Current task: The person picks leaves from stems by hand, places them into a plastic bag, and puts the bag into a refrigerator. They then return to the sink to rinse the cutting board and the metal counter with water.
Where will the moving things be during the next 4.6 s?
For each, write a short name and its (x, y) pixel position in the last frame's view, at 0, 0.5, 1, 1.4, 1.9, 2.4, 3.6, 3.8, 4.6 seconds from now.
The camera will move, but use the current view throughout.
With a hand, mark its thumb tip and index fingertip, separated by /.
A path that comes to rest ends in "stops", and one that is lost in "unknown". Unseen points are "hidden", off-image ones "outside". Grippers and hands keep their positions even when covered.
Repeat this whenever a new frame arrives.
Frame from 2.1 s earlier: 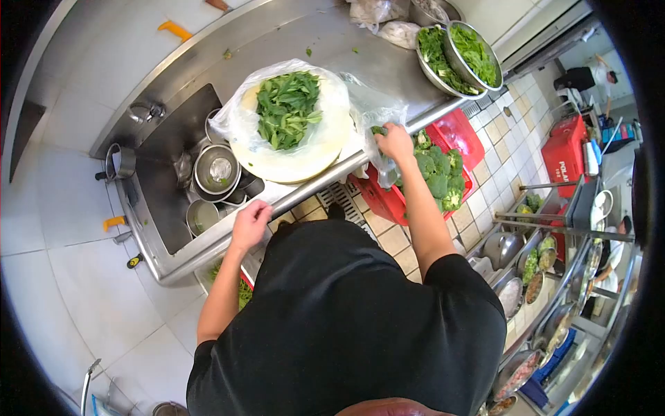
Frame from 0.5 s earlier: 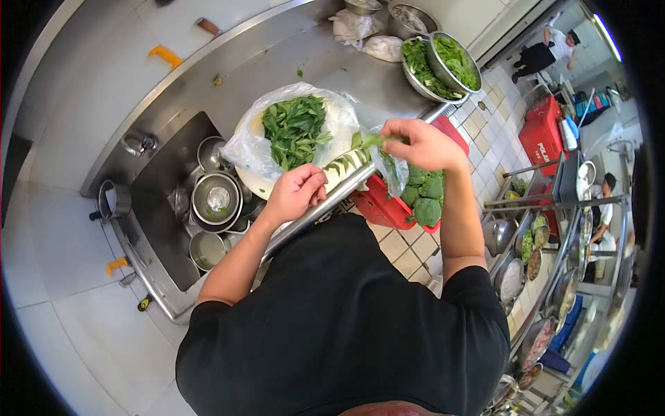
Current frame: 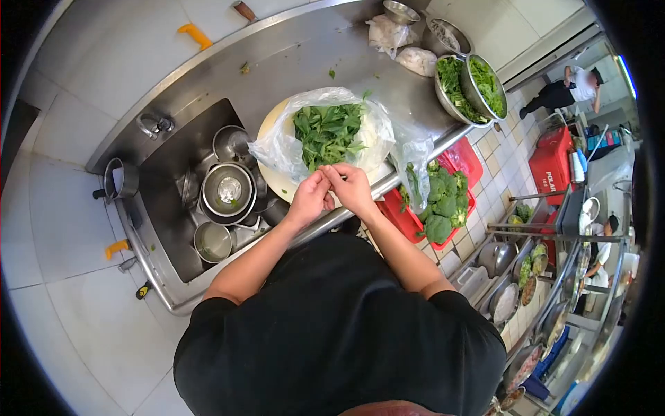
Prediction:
leafy green sprig: hidden hidden hidden hidden (407, 161) (466, 168) (316, 184) (341, 171) (329, 127)
left hand: (329, 177)/(336, 181) (293, 229)/(296, 232) (249, 342)/(252, 339) (249, 340)/(246, 341) (312, 250)/(304, 241) (396, 208)/(393, 199) (290, 207)/(295, 205) (297, 196)/(307, 201) (319, 162)/(328, 175)
right hand: (326, 171)/(324, 173) (344, 123)/(333, 128) (397, 174)/(405, 182) (406, 152)/(406, 149) (415, 157)/(417, 157) (493, 168)/(491, 165) (346, 185)/(342, 173) (353, 181)/(356, 164) (330, 168)/(321, 178)

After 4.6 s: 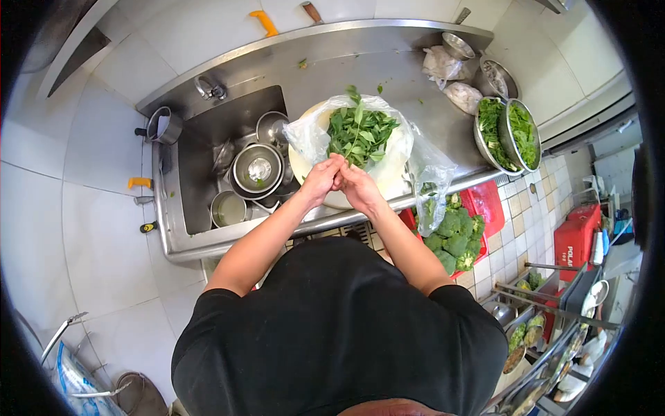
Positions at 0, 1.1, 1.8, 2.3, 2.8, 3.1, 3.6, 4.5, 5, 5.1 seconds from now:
left hand: (339, 156)/(344, 170) (344, 167)/(345, 184) (338, 179)/(335, 194) (273, 244)/(273, 256) (228, 324)/(233, 326) (216, 311)/(226, 315) (266, 242)/(267, 249) (403, 178)/(404, 172) (412, 213)/(416, 204) (396, 212)/(403, 204)
right hand: (347, 162)/(336, 170) (352, 173)/(347, 179) (348, 165)/(342, 169) (360, 134)/(351, 142) (360, 148)/(368, 157) (368, 144)/(375, 150) (429, 162)/(430, 163) (443, 182)/(443, 182) (407, 130)/(410, 122) (443, 162)/(437, 170)

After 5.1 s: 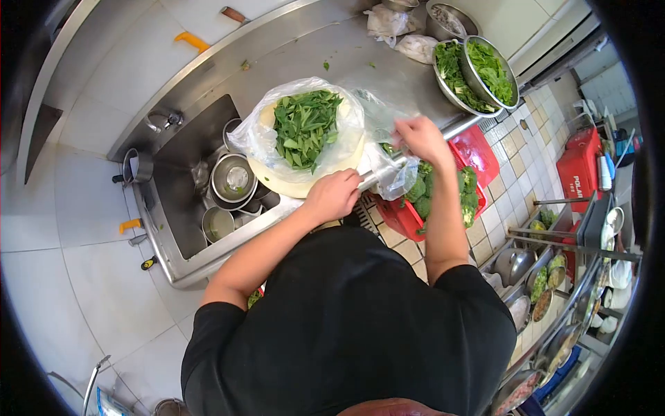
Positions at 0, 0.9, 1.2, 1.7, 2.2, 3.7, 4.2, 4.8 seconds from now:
crumpled clear plastic bag: (389, 140) (390, 124) (389, 126) (393, 119) (395, 130) (384, 135) stops
leafy green sprig: hidden (375, 133) (379, 124) (389, 120) (407, 127) (296, 136) (294, 134) (293, 124)
left hand: (357, 192)/(363, 181) (366, 132)/(366, 127) (371, 126)/(372, 118) (368, 127)/(364, 104) (368, 135)/(368, 108) (279, 155)/(283, 160) (283, 161)/(285, 168) (271, 188)/(271, 193)
right hand: (394, 125)/(393, 135) (380, 127)/(380, 122) (385, 122)/(389, 116) (403, 126)/(408, 126) (441, 119)/(440, 113) (290, 160)/(305, 165) (281, 155)/(278, 164) (285, 133)/(281, 140)

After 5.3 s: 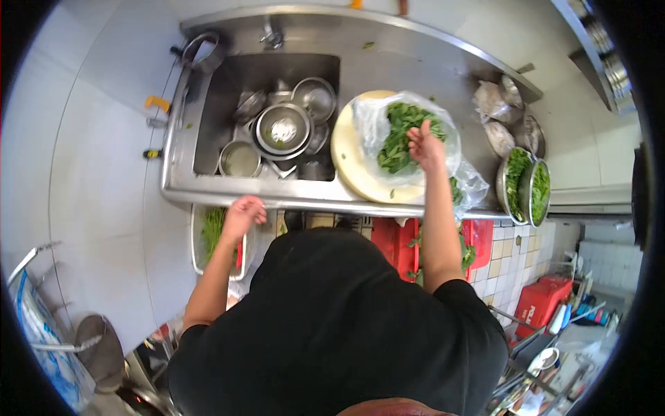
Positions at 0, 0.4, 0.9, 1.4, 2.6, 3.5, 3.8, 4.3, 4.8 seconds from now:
leafy green sprig: hidden hidden hidden hidden hidden (456, 160) (425, 136) (423, 129) (410, 125)
left hand: (259, 203)/(261, 204) (207, 277)/(210, 276) (253, 195)/(251, 191) (341, 161)/(342, 156) (412, 158)/(404, 157) (403, 191)/(401, 197) (398, 169)/(398, 177) (378, 176)/(376, 182) (302, 206)/(301, 212)
right hand: (423, 122)/(411, 130) (392, 186)/(402, 197) (394, 194)/(400, 194) (441, 161)/(443, 152) (477, 168)/(479, 165) (441, 173)/(440, 171) (401, 178)/(393, 175) (403, 153)/(396, 152) (411, 132)/(404, 133)

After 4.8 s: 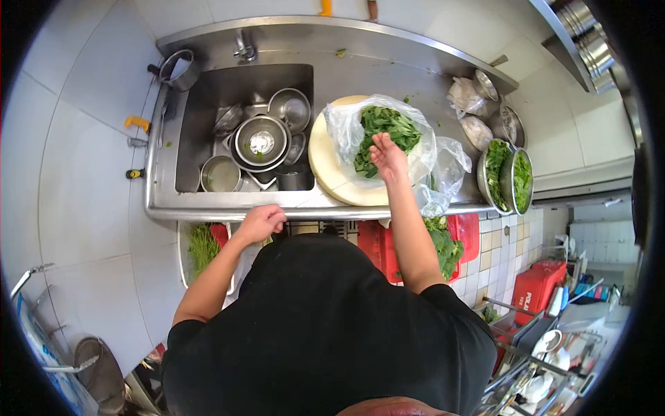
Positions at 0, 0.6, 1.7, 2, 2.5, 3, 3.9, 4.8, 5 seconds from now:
leafy green sprig: hidden hidden (429, 185) (436, 183) (450, 183) (462, 178) (403, 171) (390, 137) (393, 136)
left hand: (283, 215)/(283, 221) (203, 298)/(206, 297) (419, 215)/(436, 202) (413, 231)/(420, 225) (406, 225)/(402, 222) (398, 218)/(396, 217) (355, 186)/(352, 192) (344, 184)/(340, 184) (305, 201)/(302, 202)
right hand: (385, 134)/(379, 136) (394, 153)/(394, 158) (437, 187)/(435, 189) (441, 186)/(442, 188) (457, 172)/(454, 174) (470, 169)/(467, 171) (417, 185)/(404, 183) (381, 152)/(373, 152) (385, 144)/(377, 145)

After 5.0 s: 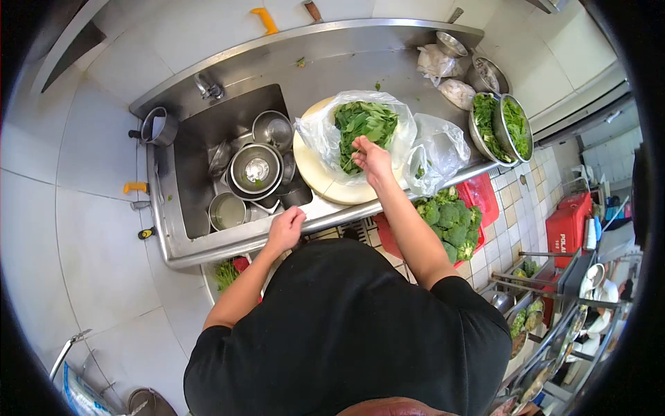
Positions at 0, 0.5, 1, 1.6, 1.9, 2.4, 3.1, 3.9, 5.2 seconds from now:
leafy green sprig: hidden hidden hidden hidden hidden (446, 143) (446, 144) (381, 100) hidden
left hand: (303, 215)/(301, 217) (216, 310)/(218, 311) (225, 321)/(226, 324) (266, 197)/(258, 182) (371, 199)/(376, 180) (401, 192)/(401, 187) (408, 177)/(403, 175) (349, 159)/(351, 164) (233, 328)/(236, 329)
right hand: (363, 138)/(356, 141) (359, 132)/(357, 141) (431, 137)/(436, 135) (422, 169)/(422, 166) (424, 171)/(426, 170) (451, 142)/(446, 146) (443, 149)/(435, 149) (354, 150)/(346, 150) (370, 142)/(370, 150)

